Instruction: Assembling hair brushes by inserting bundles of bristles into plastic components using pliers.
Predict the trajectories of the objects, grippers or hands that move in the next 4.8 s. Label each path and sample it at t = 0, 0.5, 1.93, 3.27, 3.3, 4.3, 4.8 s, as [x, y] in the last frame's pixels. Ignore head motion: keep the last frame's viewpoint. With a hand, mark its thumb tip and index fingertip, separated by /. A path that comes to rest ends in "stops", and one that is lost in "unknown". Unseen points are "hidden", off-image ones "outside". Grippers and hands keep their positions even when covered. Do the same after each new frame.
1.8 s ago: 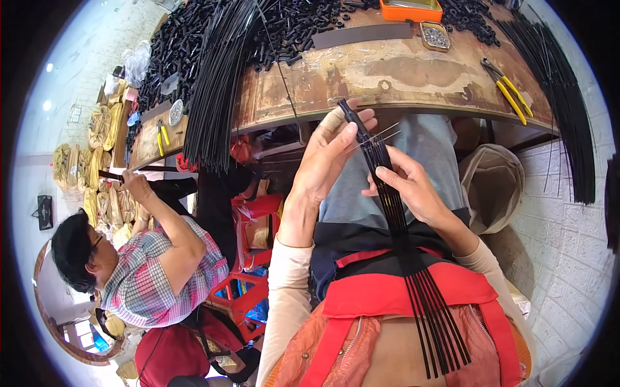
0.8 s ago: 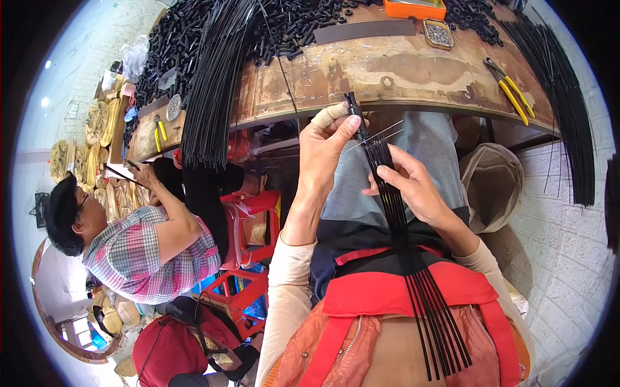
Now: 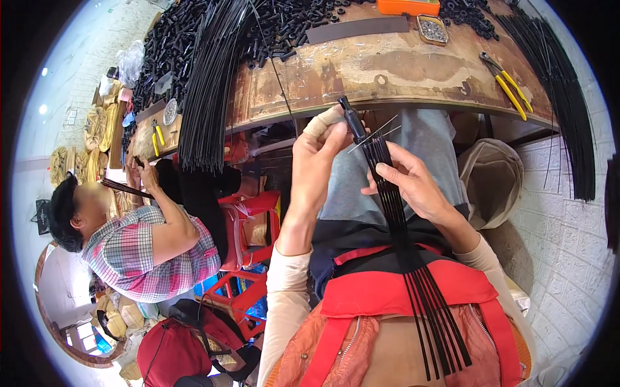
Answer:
bundle of black ribs with plastic sleeve: [395, 219] [394, 220] [342, 158] [355, 148] stops
left hand: [349, 130]/[344, 110] [356, 149]/[327, 109] [326, 138]/[328, 121] [366, 136]/[353, 119] [364, 136]/[352, 119] [366, 128]/[360, 119] [370, 125]/[362, 121]
right hand: [380, 166]/[367, 151] [378, 168]/[364, 155] [354, 155]/[343, 152] [363, 151]/[359, 141] [362, 149]/[359, 139] [364, 147]/[362, 141] [368, 148]/[371, 138]

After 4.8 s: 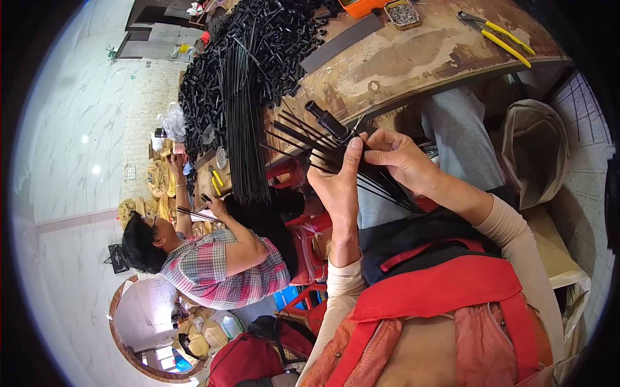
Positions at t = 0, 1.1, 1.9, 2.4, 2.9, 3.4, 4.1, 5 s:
bundle of black ribs with plastic sleeve: [353, 159] [343, 162] [349, 150] [383, 134] [372, 154] [374, 181] [371, 173] [373, 165]
yellow-handled pliers: [498, 35] [498, 35] [498, 35] [487, 31] [441, 150] [434, 168] [439, 177] [437, 181]
left hand: [357, 139]/[352, 136] [356, 148]/[357, 142] [363, 141]/[374, 139] [395, 129]/[394, 118] [397, 149]/[395, 133] [396, 185]/[395, 143] [395, 176]/[402, 145] [396, 167]/[405, 165]
right hand: [369, 157]/[370, 147] [365, 160]/[365, 156] [379, 162]/[369, 158] [491, 47]/[493, 27] [456, 160]/[428, 129] [454, 160]/[421, 142] [459, 206]/[461, 178] [440, 173]/[463, 206]

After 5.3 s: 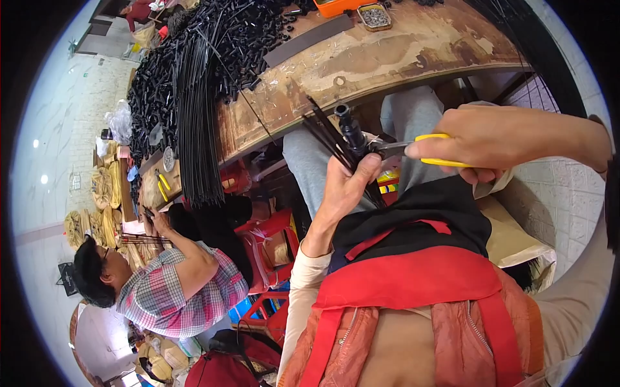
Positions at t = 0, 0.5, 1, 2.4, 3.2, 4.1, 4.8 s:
bundle of black ribs with plastic sleeve: [351, 153] [335, 151] [340, 150] [337, 154] [339, 161] [344, 119] [342, 143]
yellow-handled pliers: [426, 150] [396, 132] [405, 126] [399, 141] [401, 171] [376, 21] outside
left hand: [375, 155]/[380, 152] [359, 147]/[357, 151] [366, 148]/[362, 154] [365, 154]/[366, 130] [368, 168]/[368, 152] [355, 111]/[359, 102] [360, 136]/[363, 122]
right hand: [419, 154]/[463, 173] [425, 140]/[385, 113] [429, 125]/[388, 103] [422, 151]/[418, 126] [408, 176]/[414, 192] [393, 23]/[388, 20] outside/[376, 1]

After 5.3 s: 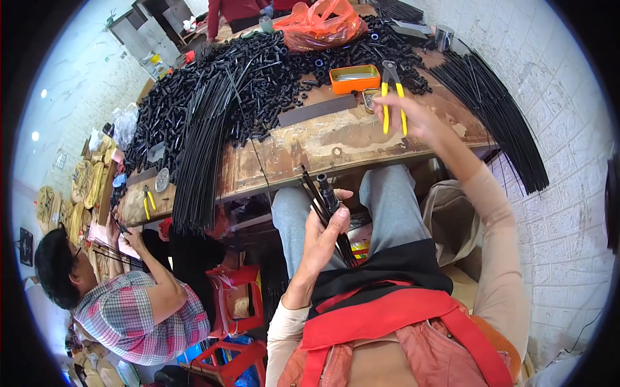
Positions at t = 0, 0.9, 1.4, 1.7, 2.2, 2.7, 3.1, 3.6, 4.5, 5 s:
bundle of black ribs with plastic sleeve: [329, 213] [352, 209] [347, 207] [343, 205] [341, 201] [339, 206] [352, 209] [219, 219] [386, 218] [367, 227]
yellow-handled pliers: [392, 93] [408, 186] [401, 182] [393, 190] [392, 210] [396, 214] [404, 208] [407, 130] stops
left hand: [345, 208]/[348, 194] [347, 205]/[365, 189] [341, 204]/[361, 187] [340, 204]/[361, 185] [329, 193]/[362, 195] [329, 206]/[362, 202] [340, 204]/[370, 203] [146, 214]/[172, 174] [366, 209]/[377, 215] [366, 214]/[363, 205]
right hand: [378, 103]/[374, 103] [377, 207]/[378, 200] [372, 205]/[372, 201] [367, 203]/[368, 196] [394, 220]/[390, 218] [395, 224]/[409, 233] [406, 223]/[406, 217] [384, 200]/[382, 187] [390, 225]/[398, 210] [372, 223]/[380, 210]

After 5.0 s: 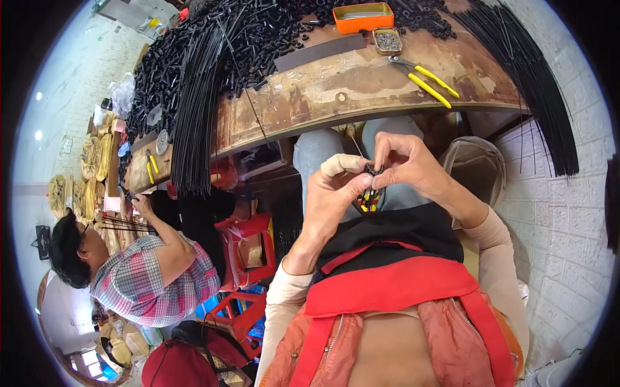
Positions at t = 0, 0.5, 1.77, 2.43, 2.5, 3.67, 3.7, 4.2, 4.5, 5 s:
bundle of black ribs with plastic sleeve: [369, 192] [371, 198] [379, 149] [374, 171] [375, 169] [393, 179] stops
left hand: [368, 176]/[366, 165] [372, 188]/[364, 181] [386, 141]/[381, 130] [380, 155]/[368, 150] [379, 154]/[373, 145] [404, 166]/[410, 138] [404, 167]/[411, 139] [407, 166]/[414, 141] [403, 165]/[407, 140] [405, 164]/[407, 144]
right hand: [375, 188]/[385, 172] [385, 203]/[391, 180] [408, 35]/[405, 31] [426, 56]/[423, 51] [429, 61]/[425, 55] [429, 139]/[421, 125] [429, 139]/[422, 125] [430, 135]/[427, 126] [428, 136]/[424, 129] [428, 147]/[423, 137]

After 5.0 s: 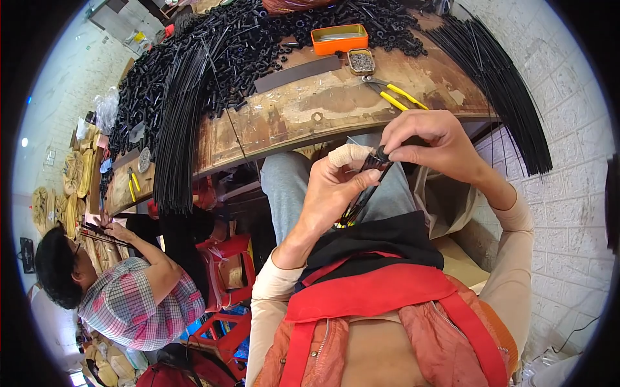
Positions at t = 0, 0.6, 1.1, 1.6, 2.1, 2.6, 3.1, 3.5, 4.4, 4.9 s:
bundle of black ribs with plastic sleeve: [364, 192] [385, 187] [393, 189] [352, 170] [320, 186] [311, 179] [312, 182] [321, 185] [320, 168] [318, 207]
yellow-handled pliers: [392, 95] [392, 95] [392, 95] [392, 95] [392, 95] [392, 95] [392, 95] [392, 95] [389, 132] [353, 167]
small black plastic cap: [382, 153] [406, 159] [414, 163] [338, 132] [291, 140] [277, 137] [284, 138] [293, 131] [306, 133] [307, 179]
left hand: [377, 178]/[378, 159] [391, 164]/[394, 158] [402, 171]/[403, 166] [353, 151]/[338, 126] [311, 151]/[291, 131] [290, 145]/[290, 125] [297, 145]/[294, 131] [299, 137]/[307, 126] [326, 135]/[325, 128] [329, 183]/[327, 151]
right hand: [398, 160]/[392, 150] [413, 172]/[423, 158] [419, 178]/[419, 156] [366, 151]/[362, 129] [319, 182]/[320, 177] [321, 183]/[325, 182] [317, 188]/[325, 191] [320, 179]/[325, 182] [383, 136]/[372, 128] [368, 167]/[341, 139]

